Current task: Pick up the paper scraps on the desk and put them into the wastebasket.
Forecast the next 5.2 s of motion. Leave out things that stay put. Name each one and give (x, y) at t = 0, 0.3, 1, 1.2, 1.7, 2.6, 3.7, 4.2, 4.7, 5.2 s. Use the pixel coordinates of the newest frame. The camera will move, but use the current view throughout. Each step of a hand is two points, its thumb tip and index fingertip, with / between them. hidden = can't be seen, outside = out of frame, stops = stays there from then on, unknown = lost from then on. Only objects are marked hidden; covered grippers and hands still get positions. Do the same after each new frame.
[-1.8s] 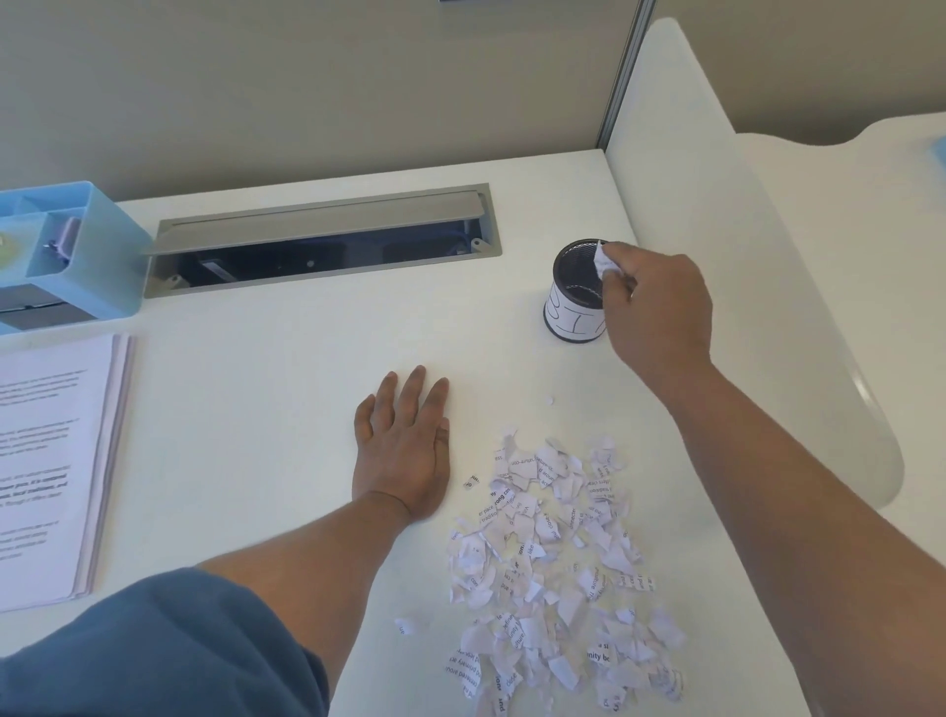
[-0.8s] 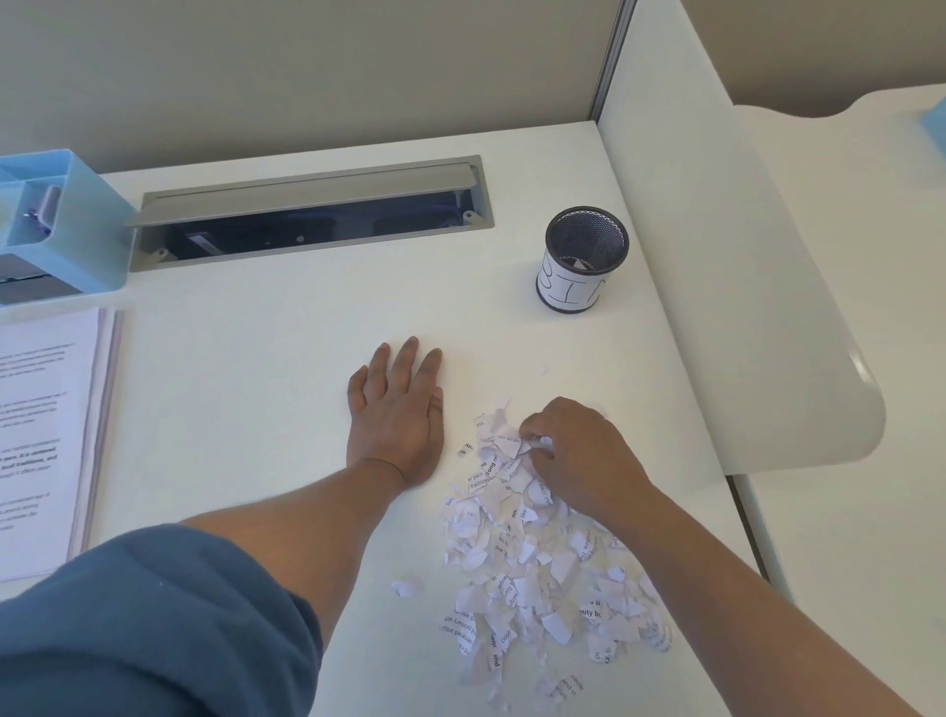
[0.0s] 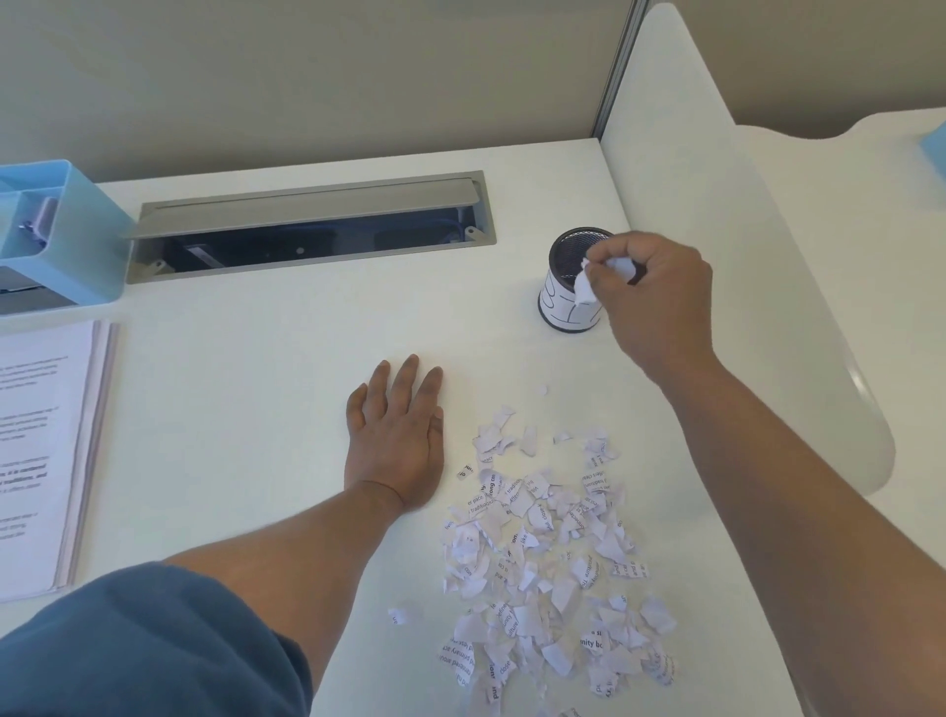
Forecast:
pinch of white paper scraps: (612, 269) (604, 246) (581, 285) hidden hidden hidden hidden hidden hidden hidden
torn white paper scrap: (585, 290) (517, 298) (517, 298) (506, 312) (495, 383) (546, 268) hidden hidden hidden hidden
pinch of white paper scraps: hidden hidden hidden hidden hidden (490, 440) (481, 466) (510, 444) (581, 265) hidden
right hand: (599, 267)/(587, 260) (602, 247)/(584, 235) (523, 358)/(505, 326) (517, 373)/(500, 318) (528, 397)/(512, 395) (575, 268)/(554, 262) (481, 479)/(471, 460) (519, 434)/(511, 437) (592, 262)/(578, 256) (589, 255)/(581, 248)

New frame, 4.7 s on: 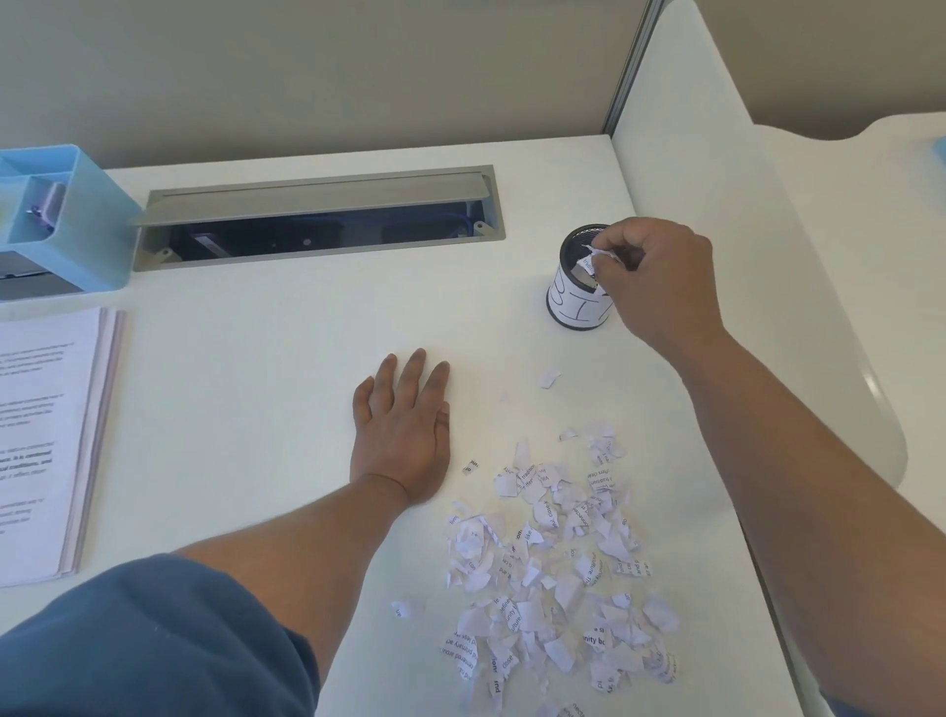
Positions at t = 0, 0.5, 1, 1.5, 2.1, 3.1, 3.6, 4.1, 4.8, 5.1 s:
pinch of white paper scraps: hidden hidden hidden (556, 479) (566, 448) (603, 250) hidden hidden hidden hidden
right hand: (604, 259)/(590, 253) (601, 252)/(593, 244) (568, 421)/(578, 401) (538, 499)/(547, 461) (567, 450)/(553, 458) (612, 254)/(591, 236) (642, 264)/(633, 252) (584, 381)/(609, 348) (557, 417)/(544, 390) (539, 403)/(544, 377)

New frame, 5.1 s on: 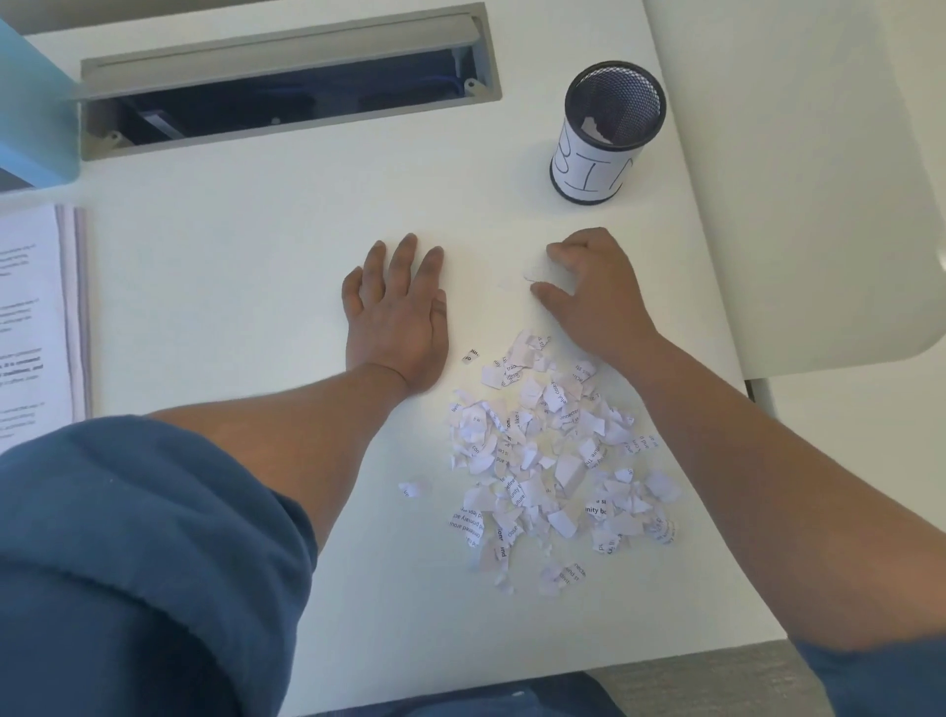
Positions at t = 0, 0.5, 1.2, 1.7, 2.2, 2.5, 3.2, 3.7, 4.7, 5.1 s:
small white paper scrap: (534, 275) (506, 280) (496, 273) (610, 89) hidden hidden hidden hidden hidden hidden
pinch of white paper scraps: hidden hidden hidden (524, 354) (524, 354) (534, 354) (501, 362) (536, 315) (592, 118) hidden
right hand: (541, 287)/(547, 260) (501, 287)/(515, 288) (514, 276)/(515, 260) (643, 101)/(631, 85) (614, 180)/(598, 178) (526, 374)/(523, 333) (524, 357)/(503, 361) (533, 319)/(515, 313) (620, 100)/(596, 88) (639, 103)/(619, 95)

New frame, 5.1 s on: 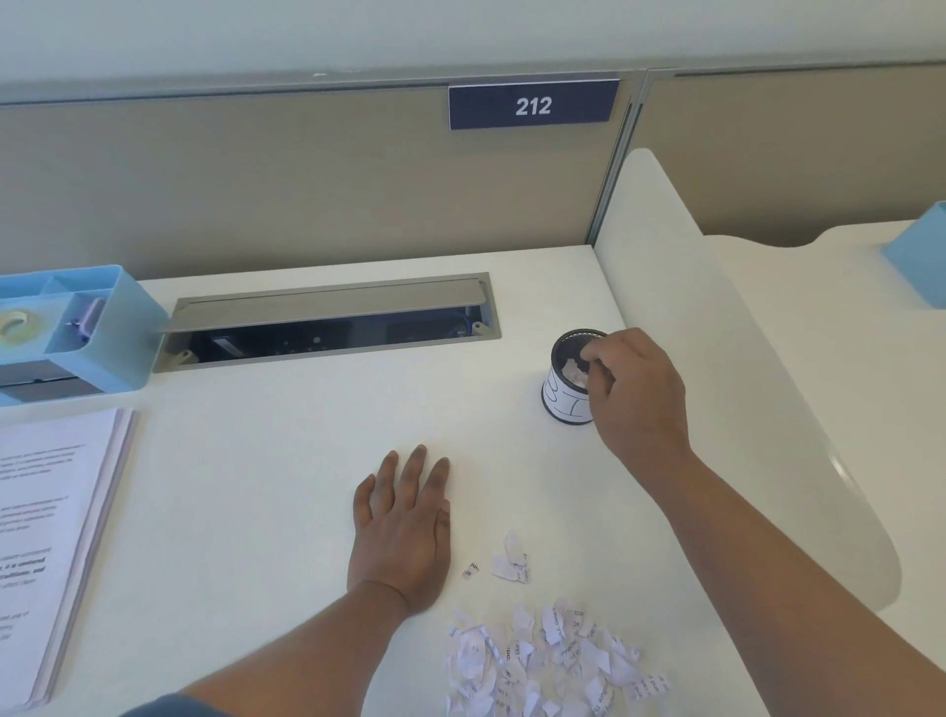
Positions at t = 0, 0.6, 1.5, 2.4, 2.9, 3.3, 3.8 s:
pinch of white paper scraps: hidden hidden (552, 599) (586, 354) hidden hidden hidden
pinch of white paper scraps: hidden hidden hidden hidden (510, 564) (512, 571) (501, 597)
right hand: (608, 366)/(592, 359) (526, 588)/(538, 543) (558, 591)/(549, 605) (595, 354)/(586, 352) (590, 399)/(574, 389) (502, 593)/(492, 533) (522, 591)/(507, 598)

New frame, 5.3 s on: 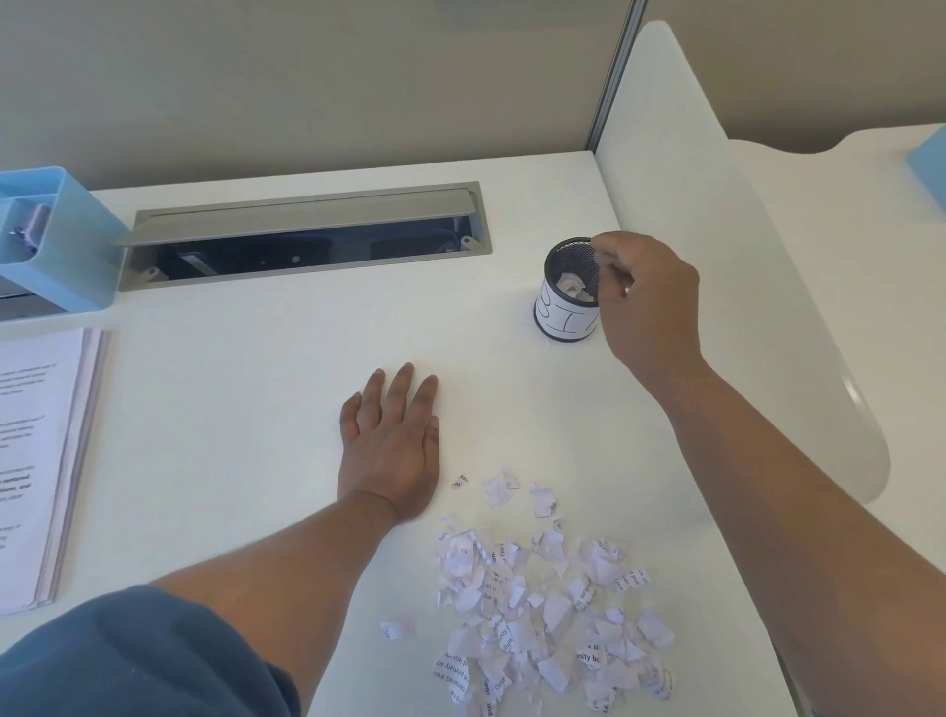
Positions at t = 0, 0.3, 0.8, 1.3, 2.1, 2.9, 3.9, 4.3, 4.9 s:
bunch of white paper scraps: hidden hidden hidden hidden (564, 542) (533, 457) (573, 333) (588, 285) hidden
left hand: (423, 419)/(425, 379) (422, 419)/(424, 379) (424, 424)/(427, 385) (643, 648)/(617, 550) (583, 566)/(574, 490) (545, 465)/(556, 461) (579, 279)/(608, 270) (564, 333)/(576, 332) (541, 543)/(553, 524)
right hand: (619, 274)/(601, 249) (626, 430)/(608, 414) (628, 457)/(604, 421) stops

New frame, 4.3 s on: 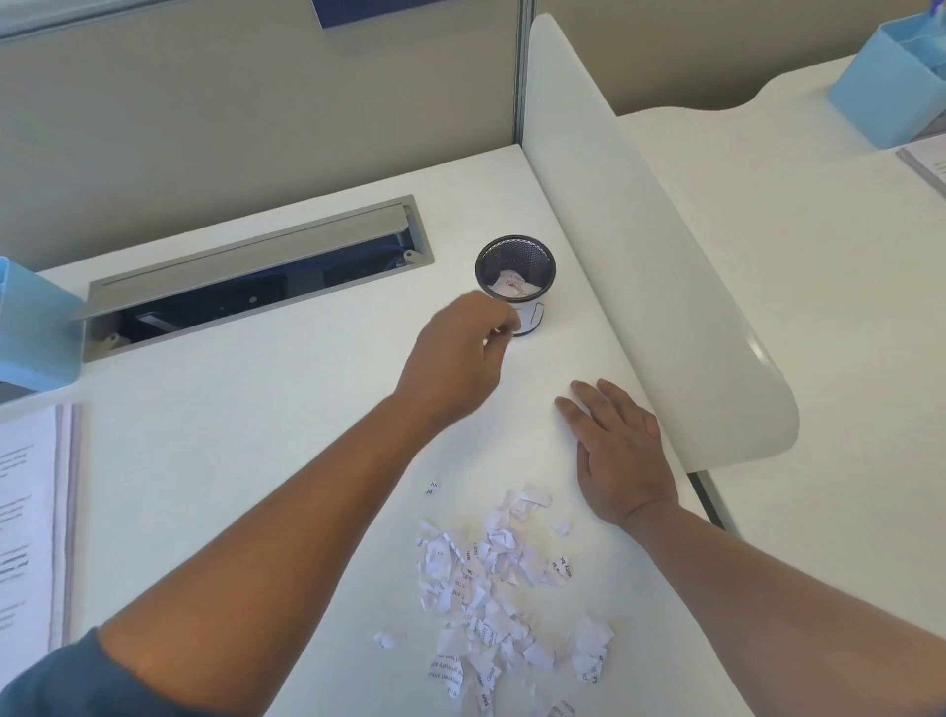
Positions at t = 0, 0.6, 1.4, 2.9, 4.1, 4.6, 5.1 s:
bunch of white paper scraps: hidden (516, 526) (505, 279) (512, 281) hidden hidden hidden
pinch of white paper scraps: hidden hidden (509, 484) (528, 501) (514, 284) (514, 284) hidden
left hand: (497, 334)/(509, 330) (514, 535)/(523, 515) (476, 275)/(490, 273) (546, 524)/(529, 480) (514, 257)/(517, 252) (481, 447)/(477, 412) (456, 568)/(469, 536)

